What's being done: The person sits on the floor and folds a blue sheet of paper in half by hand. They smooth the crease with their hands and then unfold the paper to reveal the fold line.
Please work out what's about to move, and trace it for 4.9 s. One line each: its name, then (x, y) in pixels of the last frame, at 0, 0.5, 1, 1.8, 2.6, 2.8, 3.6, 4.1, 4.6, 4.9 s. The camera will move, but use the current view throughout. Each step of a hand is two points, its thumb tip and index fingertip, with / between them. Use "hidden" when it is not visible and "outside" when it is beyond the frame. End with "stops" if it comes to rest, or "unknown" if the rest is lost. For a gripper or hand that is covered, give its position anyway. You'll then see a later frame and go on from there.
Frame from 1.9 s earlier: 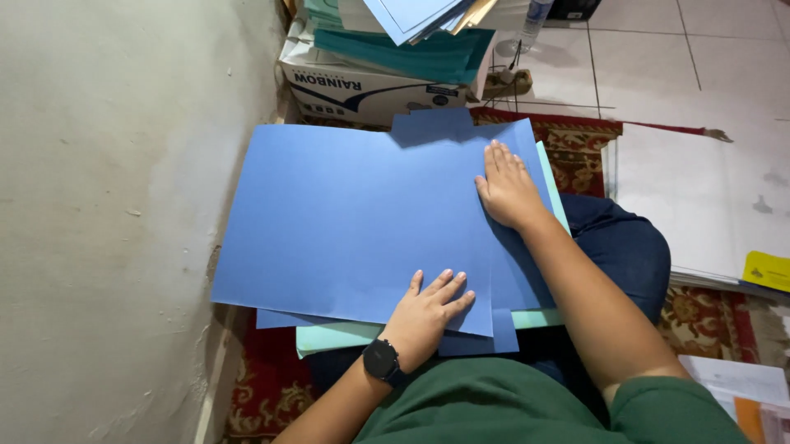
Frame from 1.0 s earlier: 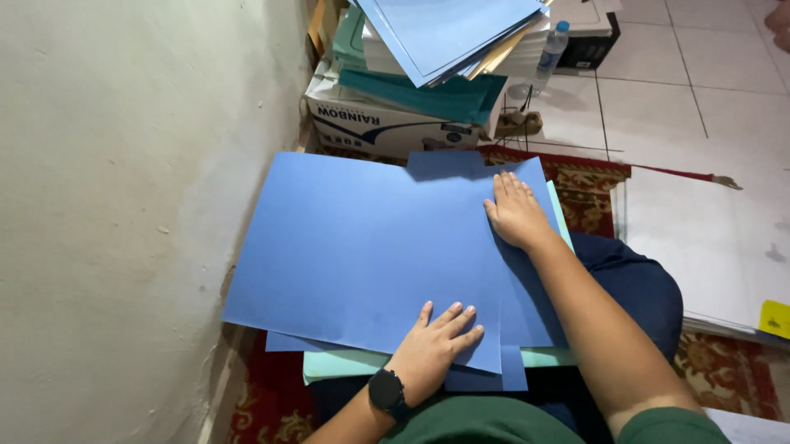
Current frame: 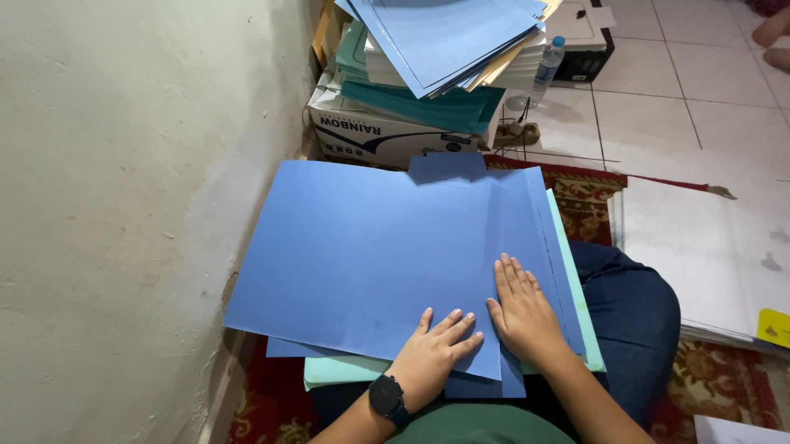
blue paper sheet: (383, 259) (392, 260) (475, 296) (440, 263) stops
left hand: (442, 358)/(481, 336) (446, 349)/(485, 344) (365, 345)/(375, 332) (389, 256)/(369, 228) (410, 242)/(385, 213) (406, 242)/(385, 214) (406, 243)/(384, 214) (411, 242)/(386, 213) (399, 235)/(377, 209) (397, 233)/(361, 210)
right hand: (489, 300)/(497, 262) (553, 272)/(549, 249) (596, 288)/(584, 285) (509, 275)/(517, 253) (430, 257)/(440, 229) (442, 230)/(464, 203) (423, 223)/(443, 195) (469, 215)/(491, 189) (469, 228)/(487, 199) (498, 266)/(516, 233)

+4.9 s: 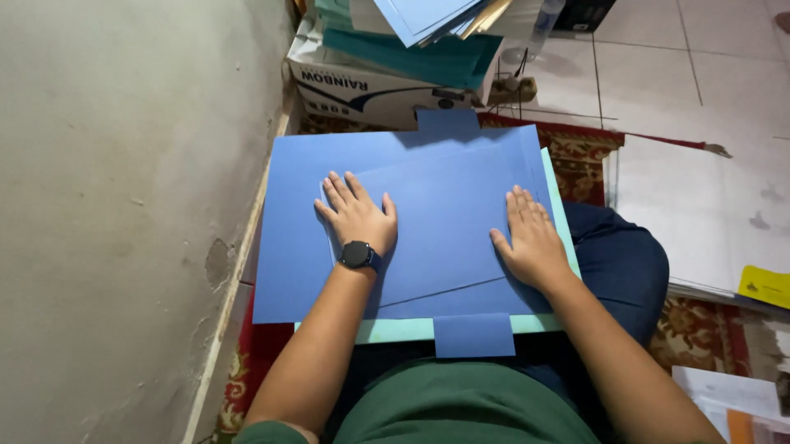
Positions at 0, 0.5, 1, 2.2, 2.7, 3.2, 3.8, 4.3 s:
left hand: (386, 200)/(348, 176) (412, 206)/(398, 179) (371, 260)/(335, 232) (402, 202)/(398, 173) (370, 197)/(346, 175) (370, 197)/(344, 174) (428, 277)/(404, 238) (384, 205)/(338, 185)
right hand: (491, 231)/(509, 197) (419, 205)/(428, 171) (501, 222)/(519, 192) (415, 191)/(416, 166) (470, 198)/(484, 170) (438, 209)/(457, 176) (473, 215)/(495, 181) (476, 200)/(498, 173)

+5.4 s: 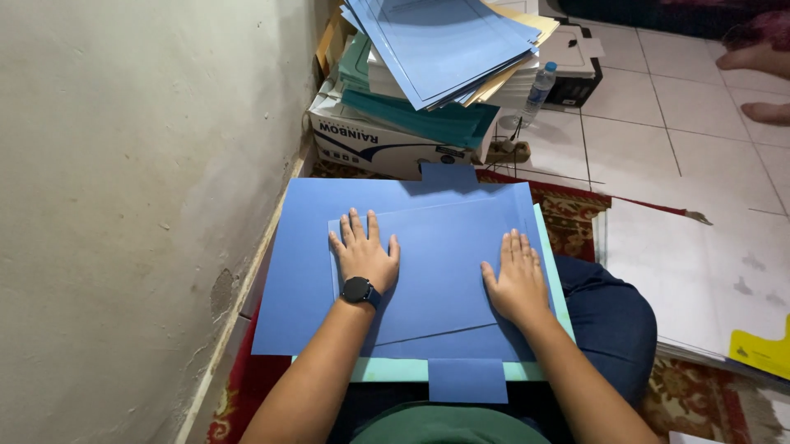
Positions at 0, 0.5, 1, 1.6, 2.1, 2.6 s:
left hand: (394, 238)/(371, 215) (393, 239)/(371, 214) (396, 238)/(373, 215) (417, 247)/(400, 221) (368, 234)/(348, 214) (387, 230)/(361, 209)
right hand: (483, 264)/(507, 239) (398, 237)/(414, 206) (482, 266)/(504, 237) (461, 258)/(488, 232) (448, 234)/(468, 207) (436, 236)/(456, 209)

